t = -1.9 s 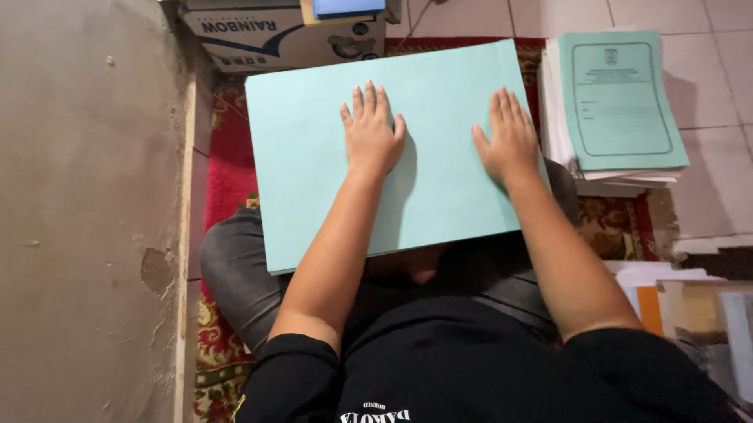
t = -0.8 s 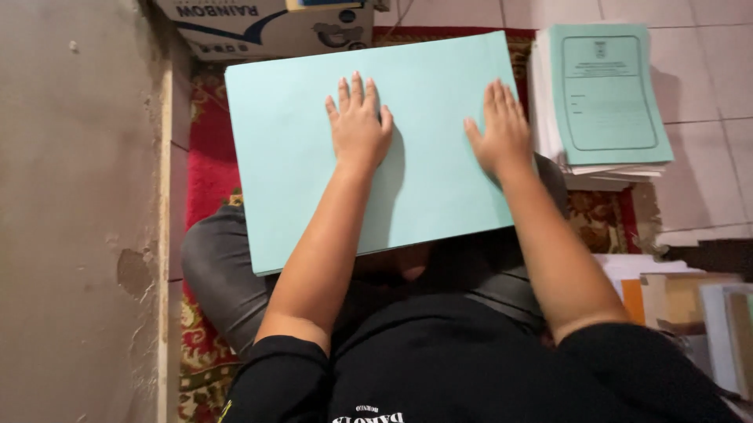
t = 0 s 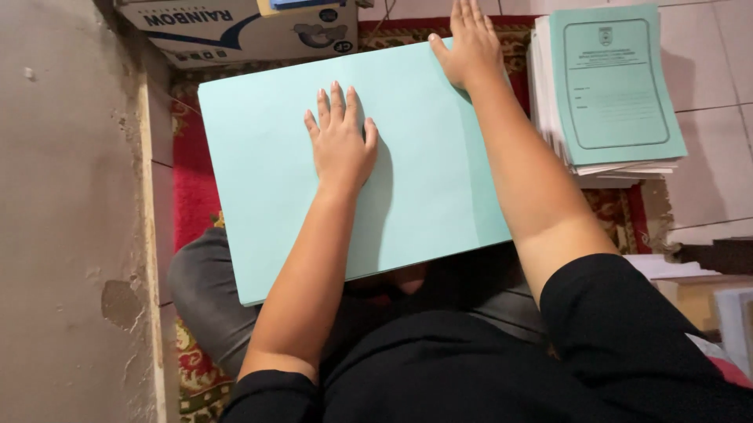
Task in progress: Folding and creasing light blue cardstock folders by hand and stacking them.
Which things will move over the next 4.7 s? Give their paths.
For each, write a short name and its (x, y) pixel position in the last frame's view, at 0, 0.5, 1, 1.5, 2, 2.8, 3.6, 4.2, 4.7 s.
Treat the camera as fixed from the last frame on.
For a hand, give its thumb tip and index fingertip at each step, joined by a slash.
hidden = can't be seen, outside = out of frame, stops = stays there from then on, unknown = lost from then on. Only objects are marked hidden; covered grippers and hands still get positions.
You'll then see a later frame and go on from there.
left hand: (368, 122)/(348, 90) (368, 121)/(348, 90) (368, 123)/(345, 93) (369, 129)/(345, 98) (411, 188)/(391, 148) (376, 84)/(353, 54) (341, 129)/(341, 91) (362, 128)/(357, 102) (354, 126)/(345, 93)
right hand: (436, 35)/outside (459, 138)/(486, 101) (449, 119)/(478, 81) (429, 57)/(456, 22) (452, 96)/(480, 63) (450, 102)/(480, 68) (362, 199)/(357, 156) (403, 72)/(421, 35) (436, 174)/(452, 126)

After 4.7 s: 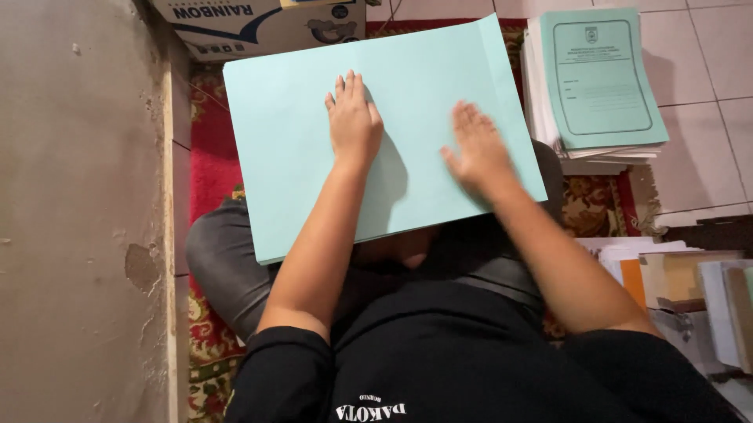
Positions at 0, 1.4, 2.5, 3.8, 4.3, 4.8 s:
light blue printed cardstock folder: (602, 79) (602, 79) (602, 79) (609, 99) (610, 106) (614, 111)
left hand: (365, 108)/(356, 78) (414, 174)/(403, 142) (380, 113)/(366, 81) (385, 102)/(370, 74) stops
right hand: (441, 150)/(454, 106) (449, 92)/(470, 61) (437, 117)/(453, 82) (585, 149)/(590, 139) (572, 149)/(583, 144) (582, 144)/(591, 128)

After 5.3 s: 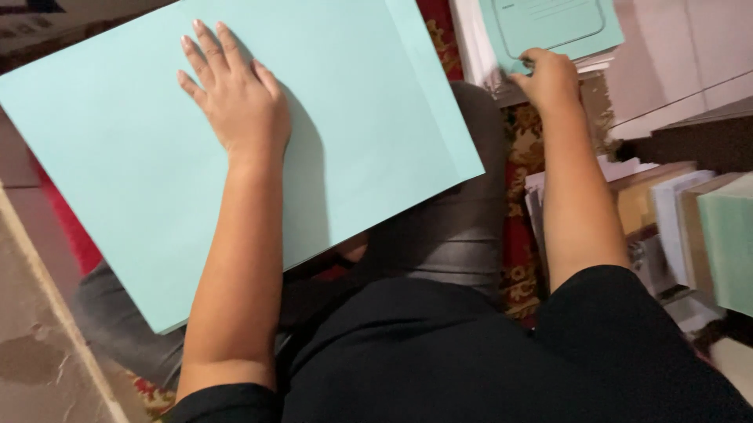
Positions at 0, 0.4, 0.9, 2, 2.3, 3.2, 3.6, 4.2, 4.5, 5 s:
light blue printed cardstock folder: (548, 14) (542, 10) (543, 10) (306, 60) (331, 60) (327, 100) (328, 98) (327, 95) (325, 98) (308, 67)
left hand: (255, 66)/(216, 25) (253, 68)/(216, 28) (254, 65)/(219, 25) (247, 75)/(248, 54) (245, 74)/(202, 24) (259, 114)/(225, 62) (261, 114)/(224, 61) (261, 112)/(225, 61) (261, 111)/(223, 59) (235, 104)/(219, 61)
right hand: (515, 79)/(524, 55) (513, 82)/(521, 59) (522, 73)/(519, 57) (361, 184)/(355, 139) (428, 121)/(440, 55) (410, 133)/(419, 65) (414, 123)/(422, 69) (405, 121)/(415, 68) (397, 128)/(406, 76) (334, 151)/(323, 108)

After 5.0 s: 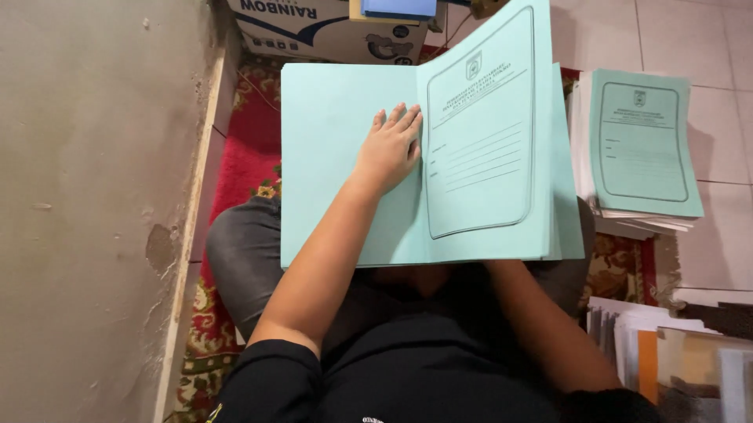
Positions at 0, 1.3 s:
light blue printed cardstock folder: (482, 139) (408, 174)
left hand: (414, 143)/(420, 114) (428, 131)/(427, 103)
right hand: (468, 198)/(467, 170) (515, 219)/(517, 187)

